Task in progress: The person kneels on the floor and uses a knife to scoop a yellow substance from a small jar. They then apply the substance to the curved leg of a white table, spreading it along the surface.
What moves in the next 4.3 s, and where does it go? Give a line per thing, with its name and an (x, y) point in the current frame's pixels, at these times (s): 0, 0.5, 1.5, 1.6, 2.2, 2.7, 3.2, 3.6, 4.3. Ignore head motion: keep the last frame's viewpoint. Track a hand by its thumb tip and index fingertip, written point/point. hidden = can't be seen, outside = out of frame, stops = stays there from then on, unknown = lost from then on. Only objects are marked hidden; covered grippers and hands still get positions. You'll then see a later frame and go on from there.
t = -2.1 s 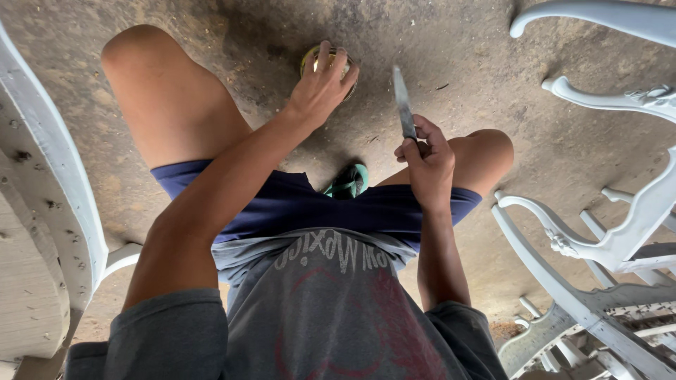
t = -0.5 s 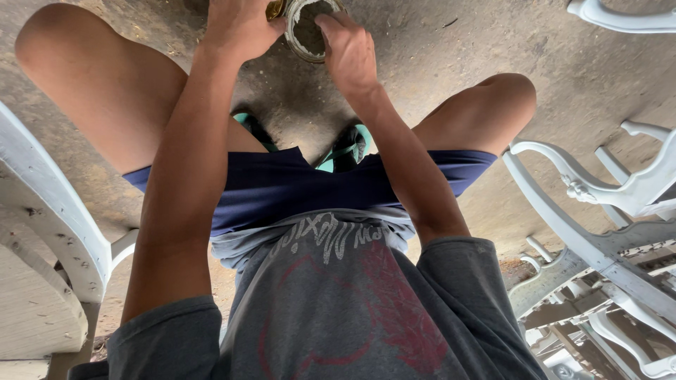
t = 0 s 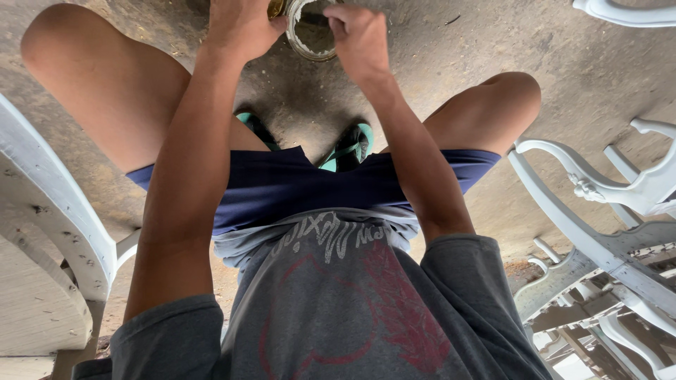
metal knife with dark handle: (322, 20) (399, 58) (493, 65) (514, 68) (548, 95) outside hidden hidden hidden
right hand: outside (419, 63)/(416, 53) (473, 96)/(488, 80) (484, 96)/(503, 79) (533, 110)/(538, 98) outside unknown

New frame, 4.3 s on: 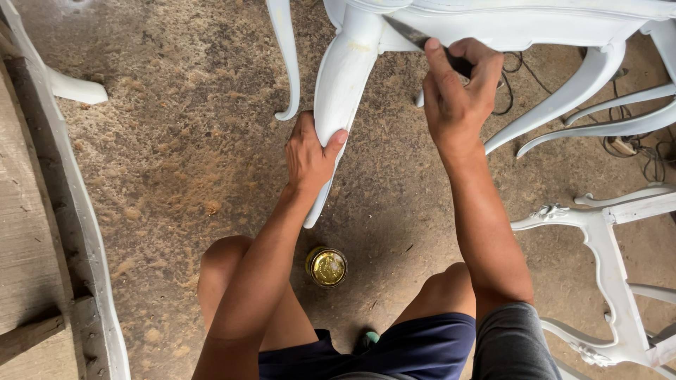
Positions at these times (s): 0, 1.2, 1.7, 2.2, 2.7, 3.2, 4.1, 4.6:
metal knife with dark handle: (425, 43) (430, 44) (419, 44) (413, 54) (413, 57) (403, 60) (374, 111) (385, 90)
white table with curved legs: (496, 19) (491, 31) (491, 40) (477, 41) (476, 42) (471, 41) (461, 49) (465, 46)
left hand: (344, 133)/(319, 120) (342, 137)/(318, 125) (340, 140)/(315, 125) (339, 142)/(315, 126) (339, 142)/(315, 126) (338, 143)/(313, 125) (339, 147)/(313, 129) (343, 147)/(317, 133)
right hand: (438, 60)/(428, 38) (437, 60)/(430, 44) (428, 66)/(419, 39) (429, 76)/(415, 49) (432, 79)/(416, 52) (417, 78)/(402, 57) (386, 131)/(383, 113) (389, 107)/(395, 83)

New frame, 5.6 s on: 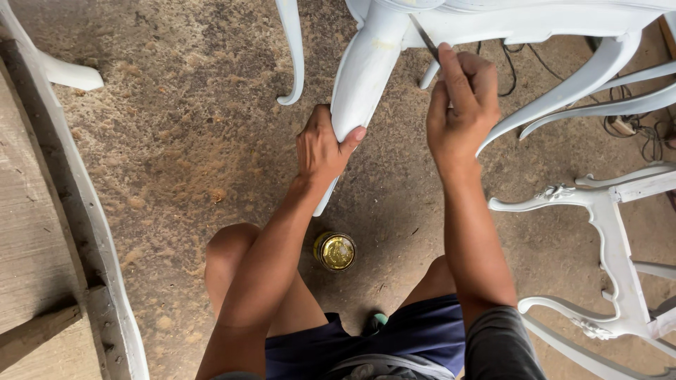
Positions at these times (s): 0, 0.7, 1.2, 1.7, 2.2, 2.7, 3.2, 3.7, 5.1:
metal knife with dark handle: (434, 51) (442, 35) (437, 37) (447, 84) (415, 129) (532, 219) (514, 209) (497, 200) (461, 100)
white table with curved legs: (502, 17) (505, 19) (503, 20) (492, 23) (475, 26) (410, 30) (334, 52) outside outside
left hand: (363, 129)/(333, 118) (362, 131)/(333, 120) (362, 132)/(332, 120) (356, 134)/(330, 121) (347, 132)/(322, 114) (336, 130)/(310, 105) (335, 123)/(309, 86) (331, 124)/(316, 87) (350, 140)/(342, 102)
right hand: (449, 71)/(444, 47) (459, 63)/(442, 36) (462, 59)/(446, 35) (454, 95)/(455, 79) (415, 142)/(419, 125) (524, 228)/(523, 215) outside/(662, 375) (501, 215)/(497, 206) (456, 111)/(467, 94)

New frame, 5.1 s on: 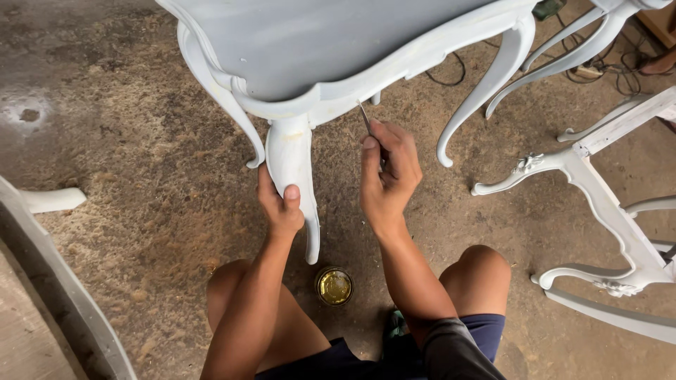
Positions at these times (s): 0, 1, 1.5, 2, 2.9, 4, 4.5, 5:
metal knife with dark handle: (370, 130) (356, 121) (347, 129) (353, 122) (371, 124) (350, 126) (375, 121) (372, 126)
white table with curved legs: (343, 37) (345, 38) (343, 37) (341, 42) (336, 41) (332, 43) stops
right hand: (371, 140)/(372, 123) (356, 148)/(359, 122) (350, 152)/(351, 125) (355, 152)/(357, 123) (365, 151)/(367, 122) (355, 154)/(359, 123) (369, 150)/(373, 121) (373, 146)/(374, 118)

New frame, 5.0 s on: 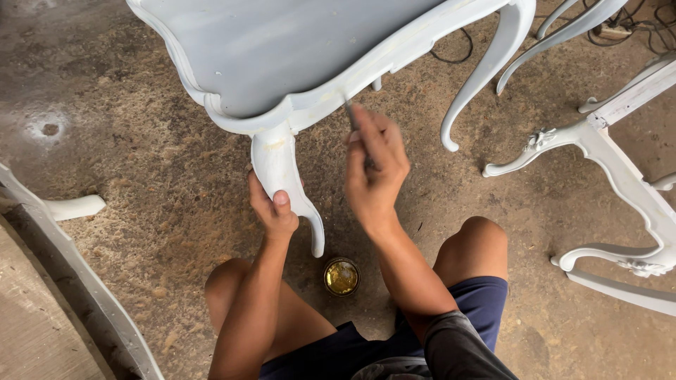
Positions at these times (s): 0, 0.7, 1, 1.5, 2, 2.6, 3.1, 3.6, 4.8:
metal knife with dark handle: (352, 116) (328, 107) (331, 111) (311, 115) (342, 115) (347, 114) (335, 108) (320, 107) (319, 103)
white table with curved legs: (312, 37) (323, 25) (324, 21) (328, 27) (328, 29) (332, 31) (332, 31) (329, 32) (324, 73)
left hand: (280, 195)/(275, 163) (284, 189)/(272, 151) (284, 186)/(273, 151) (285, 187)/(276, 153) (288, 189)/(279, 157) (290, 190)/(281, 158) (290, 186)/(283, 154) (290, 183)/(283, 151) (308, 191)/(296, 157)
right hand: (356, 136)/(351, 107) (330, 136)/(326, 111) (336, 143)/(331, 113) (328, 146)/(319, 115) (345, 144)/(336, 113) (348, 143)/(338, 114) (350, 136)/(332, 107) (324, 138)/(311, 110) (348, 92)/(326, 86)

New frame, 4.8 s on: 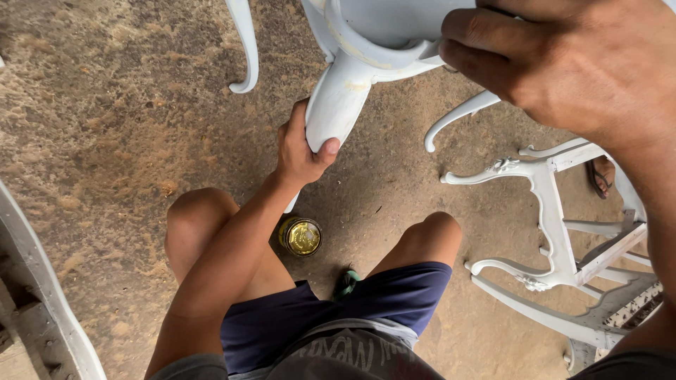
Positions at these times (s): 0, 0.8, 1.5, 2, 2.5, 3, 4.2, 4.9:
metal knife with dark handle: (439, 50) (447, 46) (455, 51) (444, 48) (443, 52) (445, 60) (438, 53) (438, 57)
white table with curved legs: (401, 21) (400, 26) (391, 38) (389, 39) (387, 42) (391, 45) stops
right hand: (480, 52)/(459, 35) (463, 57)/(478, 31) (478, 67)/(492, 43) (471, 73)/(469, 51) (485, 84)/(489, 61) (485, 87)/(488, 67) (459, 66)/(466, 42) (452, 69)/(456, 45)

